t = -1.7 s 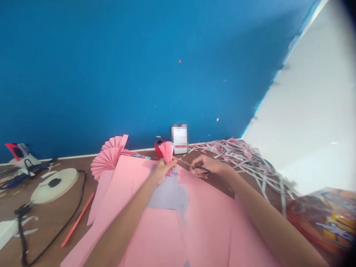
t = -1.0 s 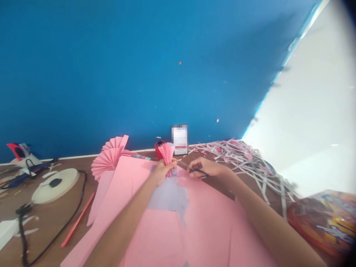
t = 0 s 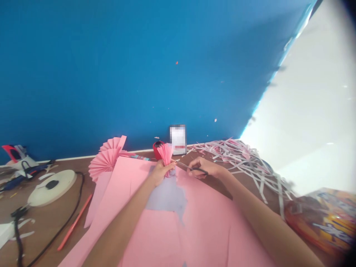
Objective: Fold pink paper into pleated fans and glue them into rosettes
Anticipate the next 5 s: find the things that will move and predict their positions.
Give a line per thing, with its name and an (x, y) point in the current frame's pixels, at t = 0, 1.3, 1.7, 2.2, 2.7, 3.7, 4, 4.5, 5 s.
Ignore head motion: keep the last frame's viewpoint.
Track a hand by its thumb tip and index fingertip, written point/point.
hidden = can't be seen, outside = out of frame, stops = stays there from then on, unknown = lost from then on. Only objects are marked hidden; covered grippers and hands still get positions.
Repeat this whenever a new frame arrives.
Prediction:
small pleated pink paper fan: (166, 159) (160, 155) (143, 143) (157, 147) (155, 146) (131, 135) (111, 139) (165, 159) (166, 157)
black-handled scissors: (192, 168) (198, 159) (206, 159) (204, 159) (205, 160) stops
left hand: (175, 163)/(175, 164) (169, 157)/(171, 155) (153, 144)/(154, 149) (163, 149)/(165, 155) (160, 150)/(160, 154) (139, 141)/(134, 147) (126, 138)/(125, 149) (174, 160)/(172, 169) (173, 160)/(176, 162)
right hand: (190, 174)/(189, 176) (193, 164)/(193, 163) (203, 158)/(206, 158) (209, 158)/(210, 158) (189, 155)/(188, 157) (168, 177)/(175, 179) (171, 173)/(175, 176) (182, 166)/(182, 157) (175, 171)/(173, 165)

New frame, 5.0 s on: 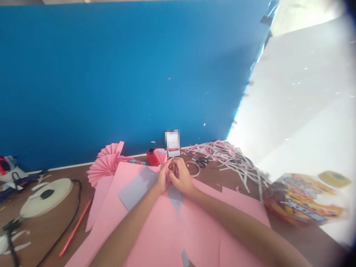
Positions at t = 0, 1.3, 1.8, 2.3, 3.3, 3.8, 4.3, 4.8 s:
right hand: (172, 171)/(170, 165) (177, 164)/(175, 168) (173, 168)/(171, 170) (177, 164)/(176, 168) (173, 169)/(174, 164) (176, 170)/(174, 166) (178, 169)/(177, 169) (181, 167)/(180, 163)

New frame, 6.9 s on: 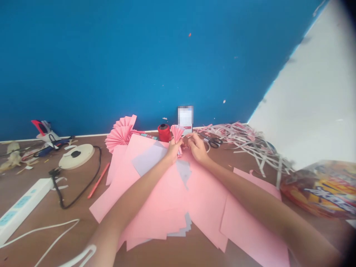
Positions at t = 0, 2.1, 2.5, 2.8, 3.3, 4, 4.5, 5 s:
left hand: (185, 139)/(182, 139) (188, 143)/(183, 136) (191, 144)/(187, 136) (191, 144)/(186, 139) (193, 147)/(189, 141) (189, 144)/(184, 141) (184, 139)/(180, 140) (187, 141)/(183, 139)
right hand: (190, 141)/(186, 138) (199, 133)/(198, 131) (193, 134)/(193, 132) (193, 134)/(193, 131) (203, 129)/(203, 126) (211, 127)/(213, 124) (211, 128)/(213, 125) unknown

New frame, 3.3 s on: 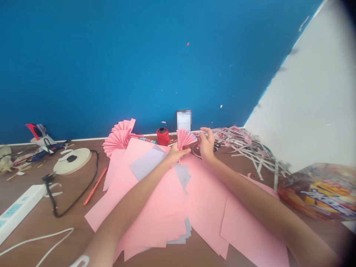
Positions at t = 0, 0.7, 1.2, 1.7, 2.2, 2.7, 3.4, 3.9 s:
small pleated pink paper fan: (183, 142) (179, 141) (176, 142) (179, 141) (179, 142) (180, 143) (185, 144) (188, 147)
left hand: (192, 150)/(187, 144) (188, 148)/(183, 144) (183, 142)/(179, 143) (186, 145)/(182, 142) (186, 145)/(183, 143) (183, 144)/(183, 146) (187, 143)/(186, 152) (190, 146)/(193, 153)
right hand: (201, 133)/(201, 130) (209, 131)/(211, 128) (209, 131)/(211, 129) unknown

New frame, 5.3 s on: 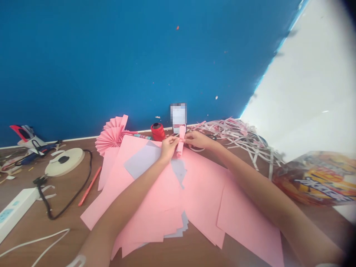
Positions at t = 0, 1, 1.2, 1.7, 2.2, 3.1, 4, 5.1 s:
left hand: (180, 138)/(180, 140) (181, 138)/(180, 140) (183, 141)/(181, 138) (183, 142)/(185, 142) (176, 139)/(175, 139) (175, 140)/(173, 136) (178, 142)/(170, 146) (176, 140)/(172, 143)
right hand: (181, 141)/(187, 145) (185, 138)/(187, 141) (186, 137)/(187, 141) (186, 137)/(187, 140) (189, 136)/(189, 140) (189, 138)/(191, 142) (189, 142)/(192, 144) (186, 139)/(187, 143)

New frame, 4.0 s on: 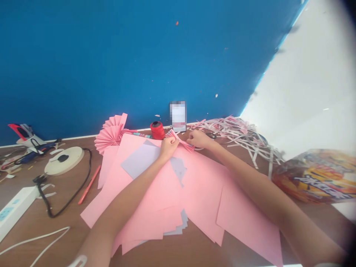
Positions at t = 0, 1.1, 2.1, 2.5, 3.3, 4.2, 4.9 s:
right hand: (189, 141)/(192, 143) (186, 138)/(186, 142) (183, 135)/(182, 137) (183, 136)/(183, 139) (184, 138)/(179, 140) (182, 139)/(179, 139) (183, 137)/(182, 134)

